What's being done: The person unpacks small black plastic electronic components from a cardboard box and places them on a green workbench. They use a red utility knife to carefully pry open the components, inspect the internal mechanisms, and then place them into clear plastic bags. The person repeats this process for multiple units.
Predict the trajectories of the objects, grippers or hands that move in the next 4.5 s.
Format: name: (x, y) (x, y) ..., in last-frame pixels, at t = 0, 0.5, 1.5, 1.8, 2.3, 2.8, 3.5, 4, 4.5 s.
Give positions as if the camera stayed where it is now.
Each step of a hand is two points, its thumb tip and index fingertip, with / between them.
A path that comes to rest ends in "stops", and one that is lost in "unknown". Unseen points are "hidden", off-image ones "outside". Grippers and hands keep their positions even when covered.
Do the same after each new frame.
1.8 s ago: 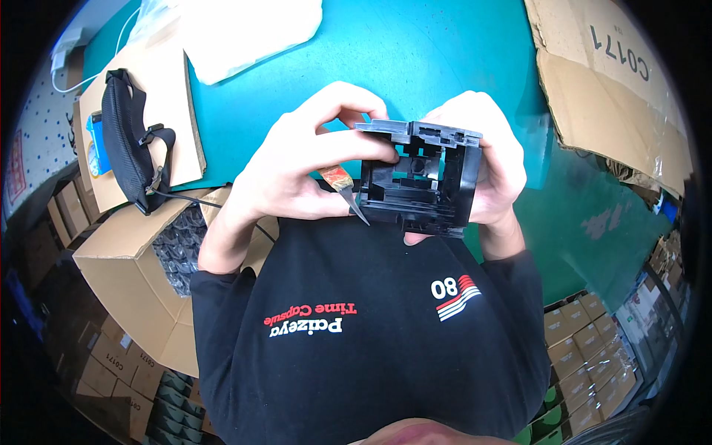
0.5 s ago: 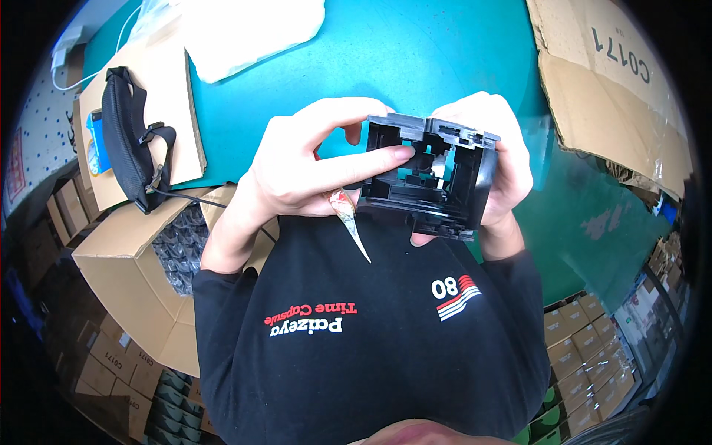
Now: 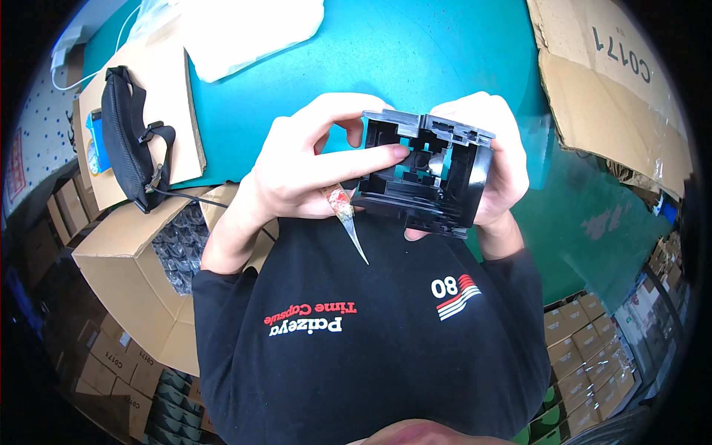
black plastic housing: (424, 174) (427, 182) (422, 184) (426, 182) (421, 186) (419, 155) (404, 98) stops
red utility knife: (340, 206) (335, 218) (347, 217) (344, 213) (334, 209) (332, 195) (290, 133) (358, 126) (368, 152)
left hand: (375, 185)/(401, 147) (372, 198)/(398, 163) (365, 186)/(390, 165) (368, 188)/(391, 155) (368, 198)/(373, 163) (375, 175)/(363, 130) (314, 110)/(310, 126) (362, 132)/(375, 91) (374, 146)/(390, 118)
right hand: (394, 230)/(447, 115) (403, 219)/(448, 123) (399, 249)/(442, 127) (399, 248)/(448, 125) (394, 243)/(435, 133) (410, 189)/(444, 98) (398, 128)/(418, 68) (392, 125)/(404, 73) (391, 126)/(403, 71)

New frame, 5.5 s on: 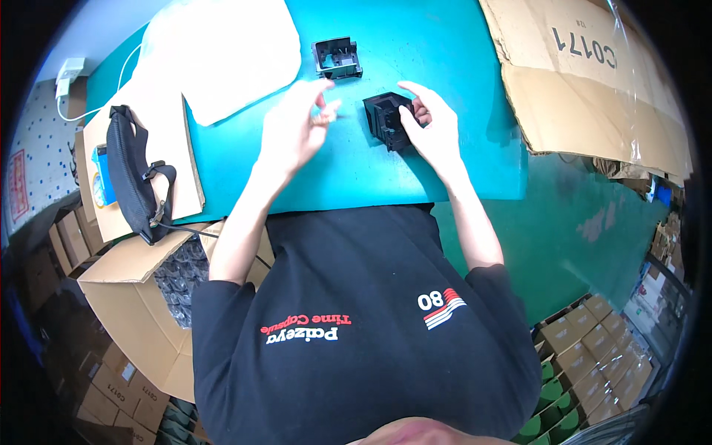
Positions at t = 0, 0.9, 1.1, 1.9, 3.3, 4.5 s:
red utility knife: hidden (354, 148) (355, 146) (355, 148) (356, 137) (342, 114)
left hand: (331, 111)/(330, 81) (349, 153)/(352, 129) (351, 152)/(353, 129) (353, 152)/(353, 134) (353, 139)/(350, 127) (335, 120)/(331, 113)
right hand: (403, 111)/(400, 91) (368, 153)/(384, 103) (364, 152)/(375, 108) (365, 155)/(375, 111) (365, 152)/(382, 109) (366, 150)/(375, 107)

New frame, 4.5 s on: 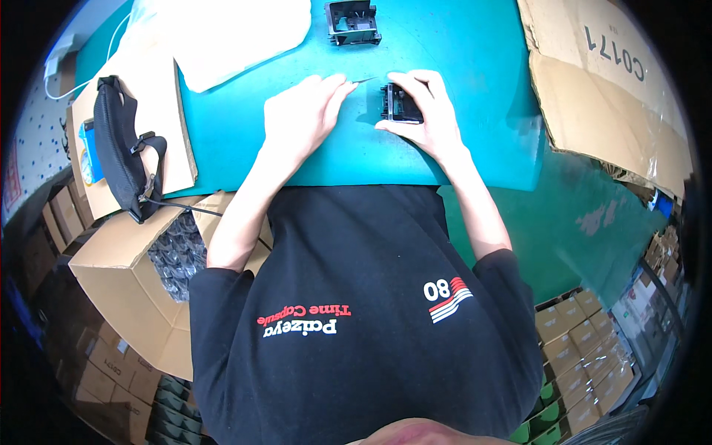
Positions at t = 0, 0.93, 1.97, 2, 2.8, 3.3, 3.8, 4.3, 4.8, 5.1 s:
black plastic housing: (402, 103) (410, 159) (430, 148) (430, 148) (425, 152) (420, 154) (435, 120) (413, 124) (413, 131) (411, 133)
red utility knife: (355, 83) hidden (381, 155) (385, 157) (393, 158) (377, 150) (362, 143) (375, 142) (384, 149) (384, 149)
left hand: (347, 89)/(342, 81) (371, 130)/(392, 113) (356, 163)/(368, 133) (356, 168)/(366, 139) (369, 171)/(374, 149) (356, 168)/(347, 161) (356, 152)/(364, 115) (363, 150)/(368, 117) (370, 154)/(366, 126) (373, 153)/(369, 127)
right hand: (378, 123)/(392, 79) (443, 209)/(411, 101) (416, 235)/(455, 116) (409, 232)/(457, 120) (400, 229)/(442, 127) (393, 212)/(412, 126) (510, 92)/(433, 72) (457, 80)/(402, 97) (455, 84)/(399, 101) (453, 85)/(393, 98)

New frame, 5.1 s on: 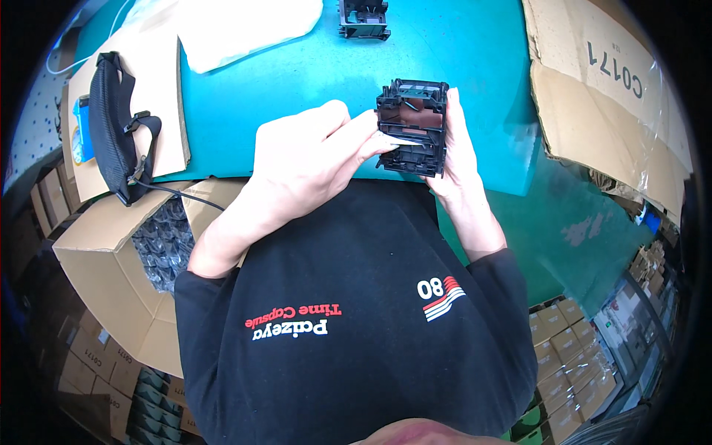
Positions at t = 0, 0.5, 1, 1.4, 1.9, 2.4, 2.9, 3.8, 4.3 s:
black plastic housing: (412, 128) (426, 109) (414, 122) (420, 127) (418, 137) (411, 137) (418, 152) (413, 163) (370, 79)
red utility knife: (387, 140) (344, 127) (322, 142) (296, 176) (294, 222) (317, 171) (317, 177) (312, 197) (289, 114)
left hand: (375, 144)/(375, 117) (387, 158)/(371, 77) (384, 162)/(381, 78) (367, 165)/(349, 90) (359, 172)/(366, 157) (376, 182)/(368, 109) (370, 180)/(380, 123) (335, 173)/(374, 145) (308, 109)/(300, 100)
right hand: (457, 85)/(397, 92) (452, 118)/(443, 55) (389, 169)/(439, 72) (391, 174)/(451, 81) (389, 177)/(447, 90) (390, 162)/(420, 71) (396, 184)/(454, 82) (394, 195)/(442, 89) (369, 104)/(391, 64)

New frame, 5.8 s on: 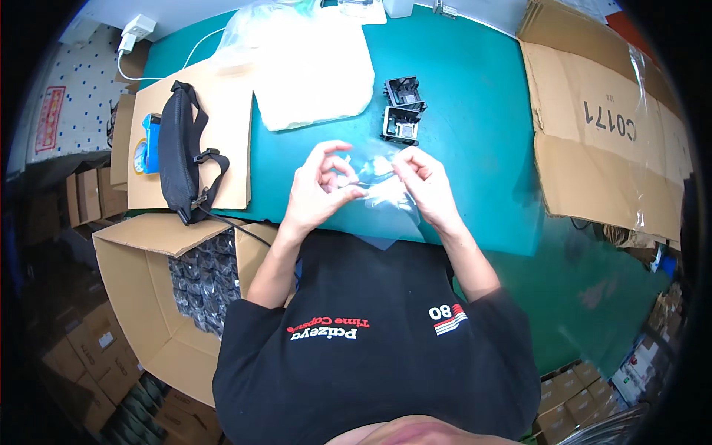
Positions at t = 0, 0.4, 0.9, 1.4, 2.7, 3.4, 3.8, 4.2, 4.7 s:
black plastic housing: (400, 125) (400, 125) (400, 125) (400, 125) (400, 125) (400, 125) (412, 173) (406, 180) (394, 165)
clear plastic bag: (380, 191) (379, 192) (383, 186) (383, 202) (398, 190) (437, 172) (446, 171) (422, 168) (409, 160)
left hand: (355, 182)/(351, 165) (342, 172)/(346, 186) (353, 180)/(359, 186) (392, 195)/(385, 185) (375, 175)/(378, 162) (396, 158)/(401, 127) (395, 191)/(395, 159) (390, 201)/(404, 170) (386, 187)/(391, 156)
right hand: (393, 165)/(389, 168) (415, 168)/(403, 163) (402, 195)/(407, 185) (362, 216)/(385, 196) (414, 183)/(419, 183) (454, 172)/(446, 153) (453, 170)/(448, 159) (435, 166)/(419, 156) (410, 191)/(416, 179)

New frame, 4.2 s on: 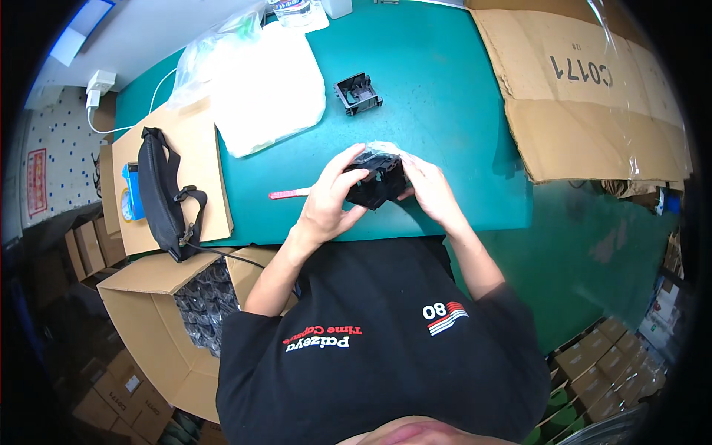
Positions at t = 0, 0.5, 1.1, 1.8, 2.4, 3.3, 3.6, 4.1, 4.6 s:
black plastic housing: (375, 179) (359, 166) (381, 157) (425, 145) (436, 132) stops
clear plastic bag: (387, 164) (370, 159) (382, 152) (428, 141) (450, 132) stops
clear plastic bag: hidden hidden hidden hidden hidden hidden hidden (269, 136) (347, 182)
left hand: (365, 203)/(368, 170) (358, 189)/(354, 159) (369, 180)/(373, 171) (308, 138)/(298, 119) (295, 107)/(280, 90) (294, 94)/(286, 93) (277, 97)/(274, 94) (281, 117)/(282, 114) (305, 192)/(304, 181)
right hand: (403, 158)/(387, 151) (381, 189)/(384, 176) (393, 162)/(400, 155) (454, 139)/(447, 124) (483, 137)/(493, 121) (374, 150)/(374, 140) (383, 150)/(383, 140) (339, 148)/(343, 114) (351, 148)/(351, 152)

